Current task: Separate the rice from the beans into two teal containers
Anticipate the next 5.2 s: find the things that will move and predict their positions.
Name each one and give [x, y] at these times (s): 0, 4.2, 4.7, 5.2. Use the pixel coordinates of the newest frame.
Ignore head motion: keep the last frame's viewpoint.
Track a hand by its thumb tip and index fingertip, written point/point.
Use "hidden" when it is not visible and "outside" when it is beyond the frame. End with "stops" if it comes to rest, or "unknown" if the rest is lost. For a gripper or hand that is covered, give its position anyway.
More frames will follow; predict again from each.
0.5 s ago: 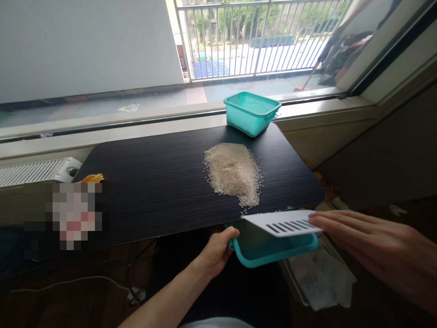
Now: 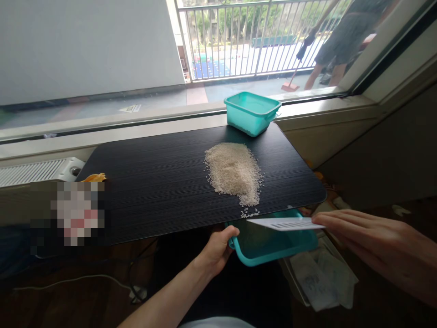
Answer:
white slotted plastic scraper: [287, 223] [265, 215] [258, 211] hidden
teal plastic container: [273, 242] [266, 241] [262, 241] [260, 241]
left hand: [239, 230]/[237, 226] [231, 234]/[233, 224] [228, 236]/[231, 228] [227, 235]/[229, 224]
right hand: [339, 232]/[313, 218] [309, 221]/[287, 218] [300, 218]/[281, 214] unknown

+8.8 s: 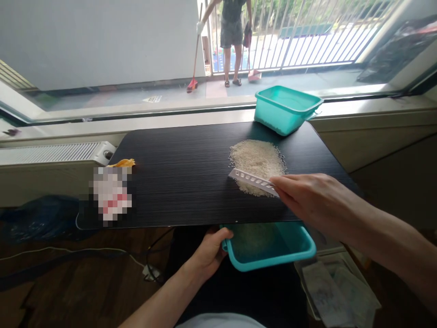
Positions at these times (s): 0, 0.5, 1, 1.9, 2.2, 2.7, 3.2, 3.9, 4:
white slotted plastic scraper: [254, 181] [209, 172] [213, 157] hidden hidden [272, 191] [289, 201] [271, 220] hidden
teal plastic container: [268, 244] [270, 244] [272, 241] [276, 242] [275, 244] [279, 244] [277, 244] [257, 246] [256, 247]
left hand: [232, 233]/[233, 224] [234, 232]/[233, 223] [233, 231]/[233, 225] [238, 230]/[238, 223] [237, 230]/[236, 222] [242, 229]/[243, 223] [240, 231]/[241, 226] [222, 235]/[224, 229] [220, 235]/[223, 230]
right hand: [281, 191]/[286, 200] [242, 165]/[238, 170] [235, 146]/[226, 149] unknown

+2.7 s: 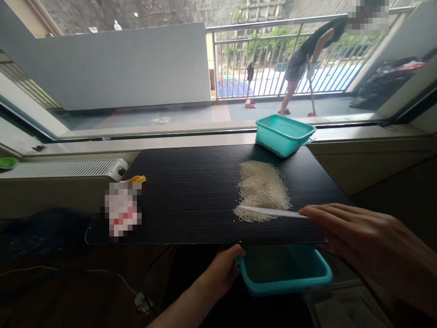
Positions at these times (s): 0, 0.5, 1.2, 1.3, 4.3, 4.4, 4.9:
white slotted plastic scraper: [272, 212] [289, 222] [273, 241] hidden [303, 220] [322, 216] [318, 235]
teal plastic container: [283, 268] [281, 269] [261, 270] [259, 270] [293, 270] stops
left hand: [245, 251]/[246, 245] [243, 252]/[244, 248] [225, 256]/[227, 251] [224, 257]/[226, 251] [253, 256]/[252, 249] stops
right hand: [321, 227]/[299, 216] [342, 241]/[316, 230] [331, 259]/[300, 245] unknown

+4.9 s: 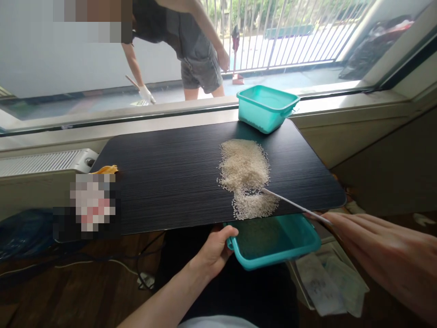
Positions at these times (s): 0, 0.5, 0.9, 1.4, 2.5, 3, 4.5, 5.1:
white slotted plastic scraper: [295, 205] [293, 205] [284, 208] [269, 207] [237, 205] [247, 233] [284, 167] [291, 211]
teal plastic container: [273, 240] [267, 241] [259, 240] [256, 240] [244, 243] [245, 245] [277, 240] [284, 240]
pile of white rice: [244, 170] [242, 169] [241, 169] [240, 168] [235, 167] [235, 167] [243, 166] [246, 169]
left hand: [238, 230]/[235, 226] [233, 232]/[232, 226] [225, 232]/[225, 226] [223, 232]/[222, 225] [211, 236]/[212, 225] [211, 235]/[213, 228] [240, 230]/[239, 225] [247, 230]/[247, 225]
right hand: [345, 239]/[317, 220] [342, 233]/[320, 218] [330, 233]/[308, 220] unknown

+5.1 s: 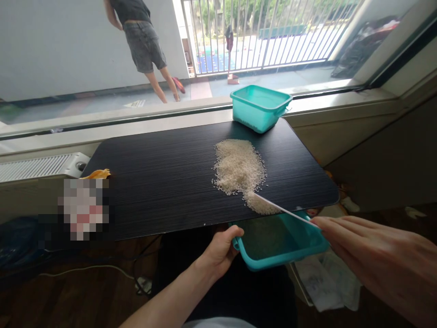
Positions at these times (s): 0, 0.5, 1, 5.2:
white slotted plastic scraper: [285, 210] [301, 218] [272, 207] hidden
teal plastic container: [280, 240] [275, 240] [264, 241] [281, 240]
left hand: [243, 231]/[243, 226] [239, 231]/[238, 224] [230, 234]/[230, 227] [246, 232]/[243, 229]
right hand: [334, 245]/[305, 227] [351, 243]/[324, 228] [322, 225]/[298, 213] unknown

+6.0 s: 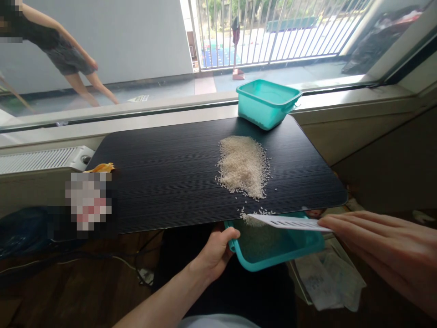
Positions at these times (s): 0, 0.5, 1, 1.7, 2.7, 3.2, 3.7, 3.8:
white slotted plastic scraper: [287, 222] [297, 221] [265, 210] hidden [297, 211] [307, 201] [285, 136] [278, 132]
teal plastic container: [274, 241] [272, 240] [263, 242] [272, 240] [290, 235] [282, 237] [274, 238] [274, 239]
left hand: [240, 232]/[241, 225] [238, 232]/[238, 224] [229, 234]/[231, 226] [238, 232]/[237, 229] [254, 226]/[253, 219] [248, 229]/[245, 224] [239, 231]/[238, 222] [240, 230]/[239, 222]
right hand: [353, 243]/[319, 228] [360, 240]/[328, 218] [323, 221]/[298, 218] unknown

